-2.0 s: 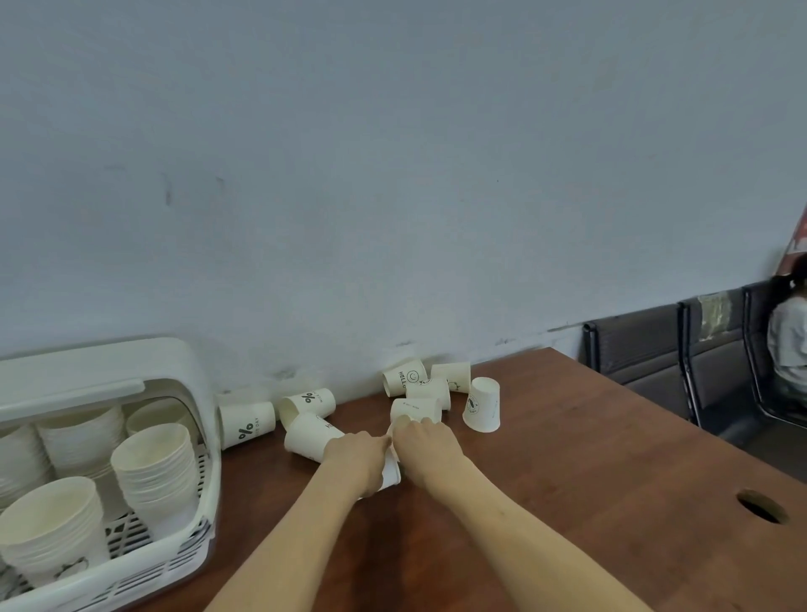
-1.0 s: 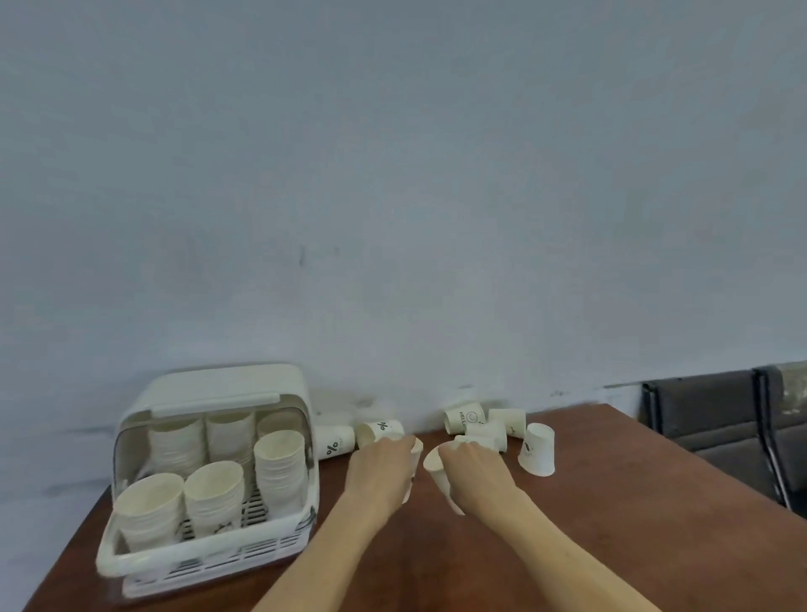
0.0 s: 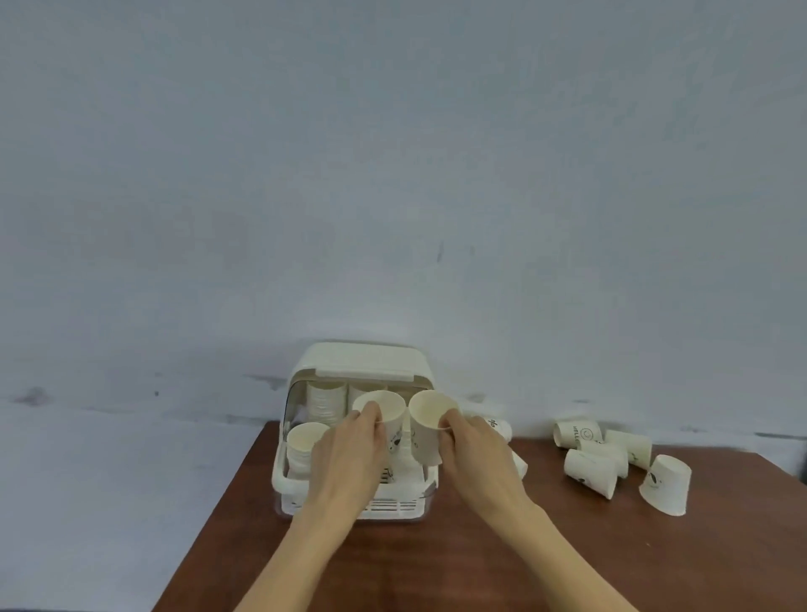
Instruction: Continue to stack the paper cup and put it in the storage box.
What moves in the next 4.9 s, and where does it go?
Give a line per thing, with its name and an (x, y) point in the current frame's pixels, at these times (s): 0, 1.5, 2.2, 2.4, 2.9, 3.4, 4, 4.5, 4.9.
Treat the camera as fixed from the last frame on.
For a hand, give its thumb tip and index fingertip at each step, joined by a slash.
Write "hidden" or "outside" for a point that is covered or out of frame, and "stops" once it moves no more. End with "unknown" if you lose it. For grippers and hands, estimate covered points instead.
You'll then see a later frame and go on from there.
white paper cup: (382, 420) (311, 436) stops
white paper cup: (430, 425) (356, 441) stops
left hand: (379, 415)/(378, 422) (302, 438)/(311, 444) (440, 452)/(431, 423) (504, 467)/(488, 435) (599, 493)/(580, 463) (645, 494)/(630, 480) (611, 512)/(603, 479) (617, 492)/(605, 481) (612, 491)/(601, 487)
right hand: (450, 428)/(446, 431) (380, 468)/(367, 435) (474, 478)/(466, 453) (535, 490)/(523, 462) (621, 513)/(602, 478) (681, 518)/(664, 499) (674, 508)/(664, 500) (639, 486)/(638, 479) (623, 476)/(624, 470)

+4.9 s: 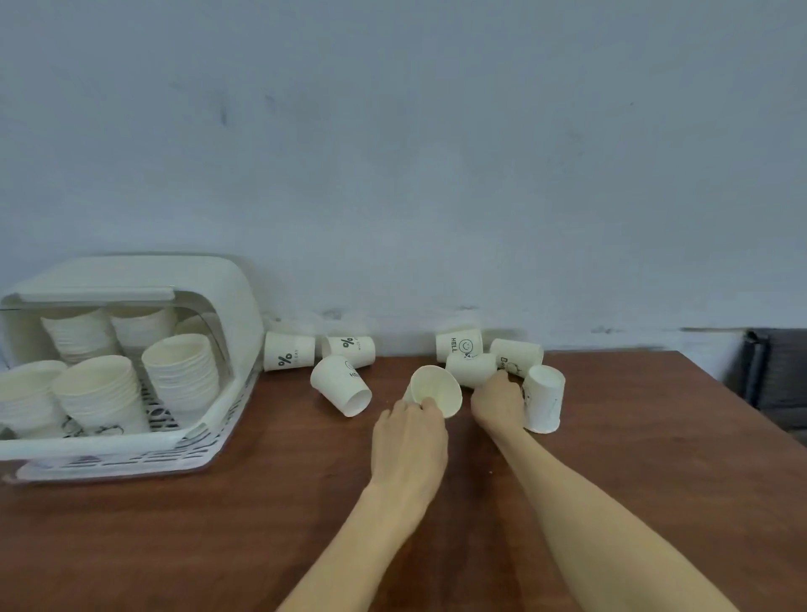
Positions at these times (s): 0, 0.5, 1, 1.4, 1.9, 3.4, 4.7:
white printed paper cup: (432, 392) (391, 405) (247, 423) (87, 424) outside outside outside
white paper cup: (472, 370) (435, 385) (346, 396) (204, 405) (50, 348) (92, 380) (99, 380)
left hand: (435, 420)/(427, 415) (392, 422)/(389, 415) (255, 441)/(248, 439) (85, 431)/(96, 438) outside outside/(7, 373) (427, 425)/(428, 394)
right hand: (489, 394)/(496, 386) (454, 399)/(445, 387) (370, 399)/(366, 390) (222, 411)/(221, 405) (57, 344)/(65, 348) (108, 409)/(101, 375) (484, 432)/(485, 390)

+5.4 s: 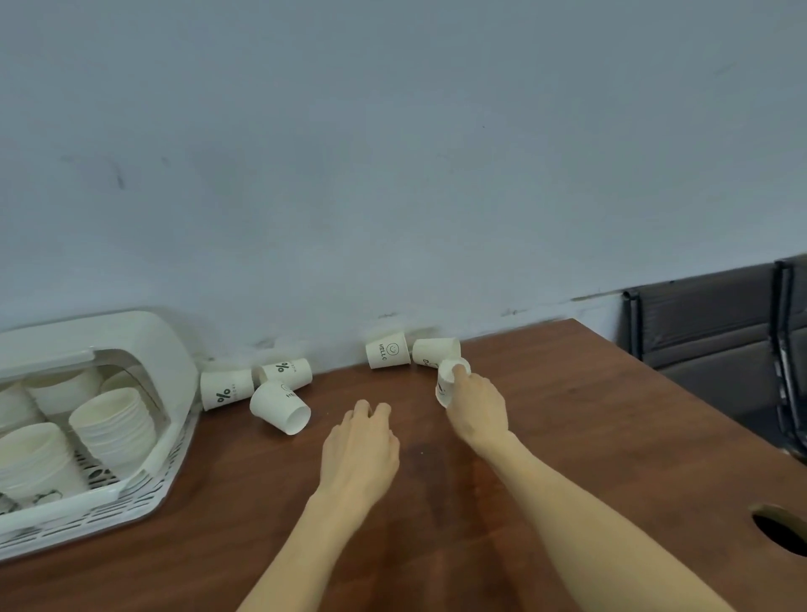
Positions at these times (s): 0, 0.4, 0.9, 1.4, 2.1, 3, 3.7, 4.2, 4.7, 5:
white paper cup with cartoon print: (450, 381) (440, 407) (444, 420) (462, 388) (495, 383) (483, 384) (258, 425) (105, 456) (40, 426) outside
white paper cup with black lettering: (436, 352) (436, 352) (436, 352) (436, 352) (437, 351) (440, 357) (193, 411) (34, 453) outside outside
left hand: (388, 421)/(389, 404) (409, 415)/(408, 395) (395, 390)/(393, 379) (444, 365)/(445, 359) (437, 368)/(440, 361) (428, 338)/(425, 331) (121, 413)/(133, 411) outside outside outside
right hand: (458, 395)/(457, 378) (467, 408)/(463, 406) (443, 402)/(430, 384) (465, 383)/(468, 374) (523, 384)/(521, 376) (509, 367)/(505, 370) (249, 417)/(260, 419) (74, 449)/(90, 447) (18, 418)/(34, 420) outside

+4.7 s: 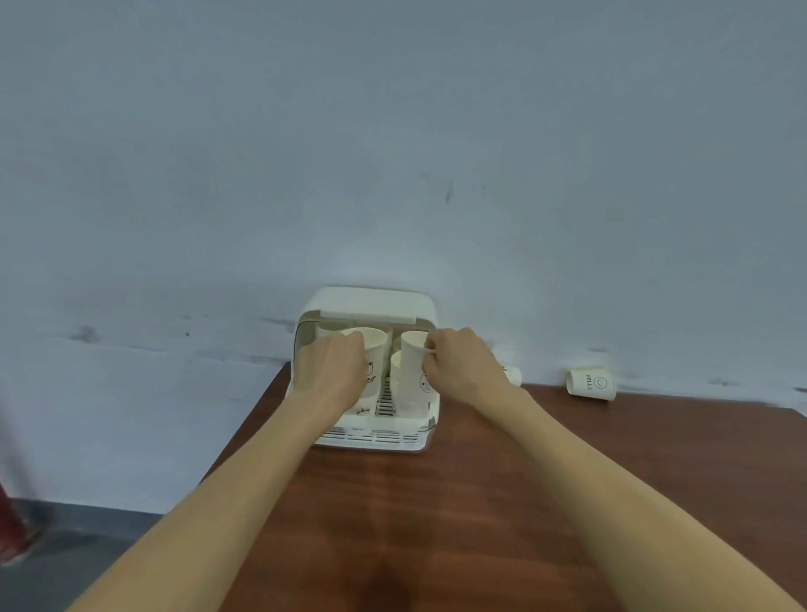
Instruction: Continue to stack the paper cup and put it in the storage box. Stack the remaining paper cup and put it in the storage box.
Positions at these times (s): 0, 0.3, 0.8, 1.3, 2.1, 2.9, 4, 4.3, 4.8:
white paper cup with cartoon print: (415, 363) (381, 344) (363, 335) (361, 348) (359, 372) stops
white paper cup with black lettering: (368, 361) (331, 339) (313, 344) (319, 368) stops
HELLO smiley paper cup: (508, 403) (508, 403) (508, 403) (508, 403) (508, 403) (508, 403) (505, 387) (505, 388) (509, 395)
paper cup with percent sign: (456, 372) (456, 372) (456, 372) (456, 372) (456, 372) (456, 372) (456, 367) (461, 368) (474, 367)
left hand: (352, 346)/(352, 347) (312, 329)/(314, 335) (290, 360)/(298, 351) (293, 388)/(306, 367) (316, 397)/(319, 351) (462, 402)/(465, 389) (461, 386)/(430, 368) (463, 377)/(440, 368) (463, 372)/(462, 368)
right hand: (438, 355)/(435, 359) (401, 335)/(394, 334) (378, 333)/(376, 338) (377, 345)/(374, 349) (378, 387)/(362, 360) (497, 399)/(485, 384) (507, 440)/(504, 411) (505, 441)/(503, 412) (519, 403)/(509, 393)

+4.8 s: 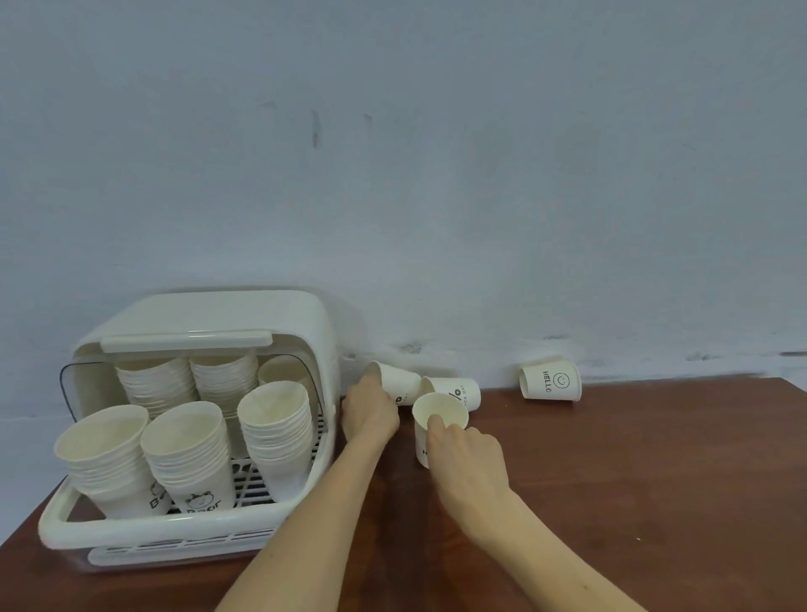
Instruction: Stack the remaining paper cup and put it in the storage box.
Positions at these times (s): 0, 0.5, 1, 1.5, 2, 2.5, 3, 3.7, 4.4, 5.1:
HELLO smiley paper cup: (438, 427) (451, 440) (411, 466) (283, 436) (188, 388) (160, 387) (164, 415) (182, 427) stops
paper cup with percent sign: (395, 384) (398, 386) (322, 417) (140, 402) (75, 392) (112, 421) (116, 434) stops
left hand: (376, 395)/(377, 387) (366, 378)/(379, 372) (275, 399)/(286, 395) (42, 416)/(87, 391) outside/(17, 382) (29, 459)/(60, 440) (47, 467)/(76, 431) (142, 468)/(165, 441) (416, 424)/(419, 423) (447, 398)/(445, 395)
right hand: (451, 439)/(438, 424) (469, 451)/(456, 421) (434, 491)/(420, 447) (283, 459)/(275, 431) (194, 406)/(182, 393) (169, 403)/(154, 394) (180, 429)/(159, 434) (217, 446)/(203, 421) (529, 430)/(520, 418) (583, 406)/(586, 401)

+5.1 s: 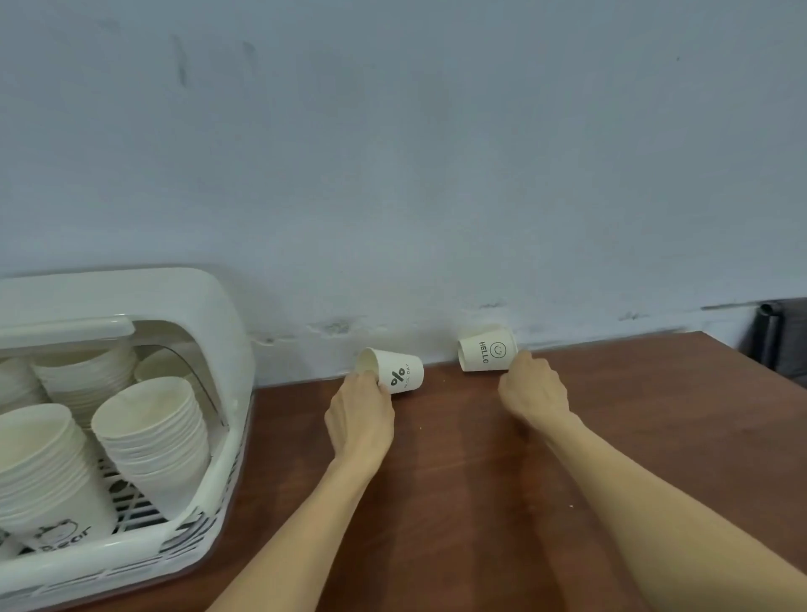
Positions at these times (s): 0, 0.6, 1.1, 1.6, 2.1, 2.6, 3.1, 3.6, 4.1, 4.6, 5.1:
paper cup with percent sign: (392, 371) (387, 373) (307, 408) (67, 397) outside outside outside outside outside outside hidden
HELLO smiley paper cup: (488, 351) (468, 353) (406, 374) (247, 361) (10, 379) outside outside outside outside outside outside
clear storage box lid with white handle: (57, 333) (57, 333) (57, 333) (57, 333) (57, 333) (57, 333) (57, 333) (57, 333) (57, 333) (33, 335) (59, 355)
left hand: (375, 379)/(374, 376) (373, 363)/(375, 374) (283, 384)/(296, 386) outside/(34, 378) outside outside outside outside outside outside outside
right hand: (518, 375)/(521, 368) (491, 359)/(489, 355) (439, 372)/(427, 366) (275, 347)/(281, 341) (24, 358)/(49, 359) outside outside outside (8, 467)/outside (52, 377)/(47, 341) (96, 383)/(78, 349)

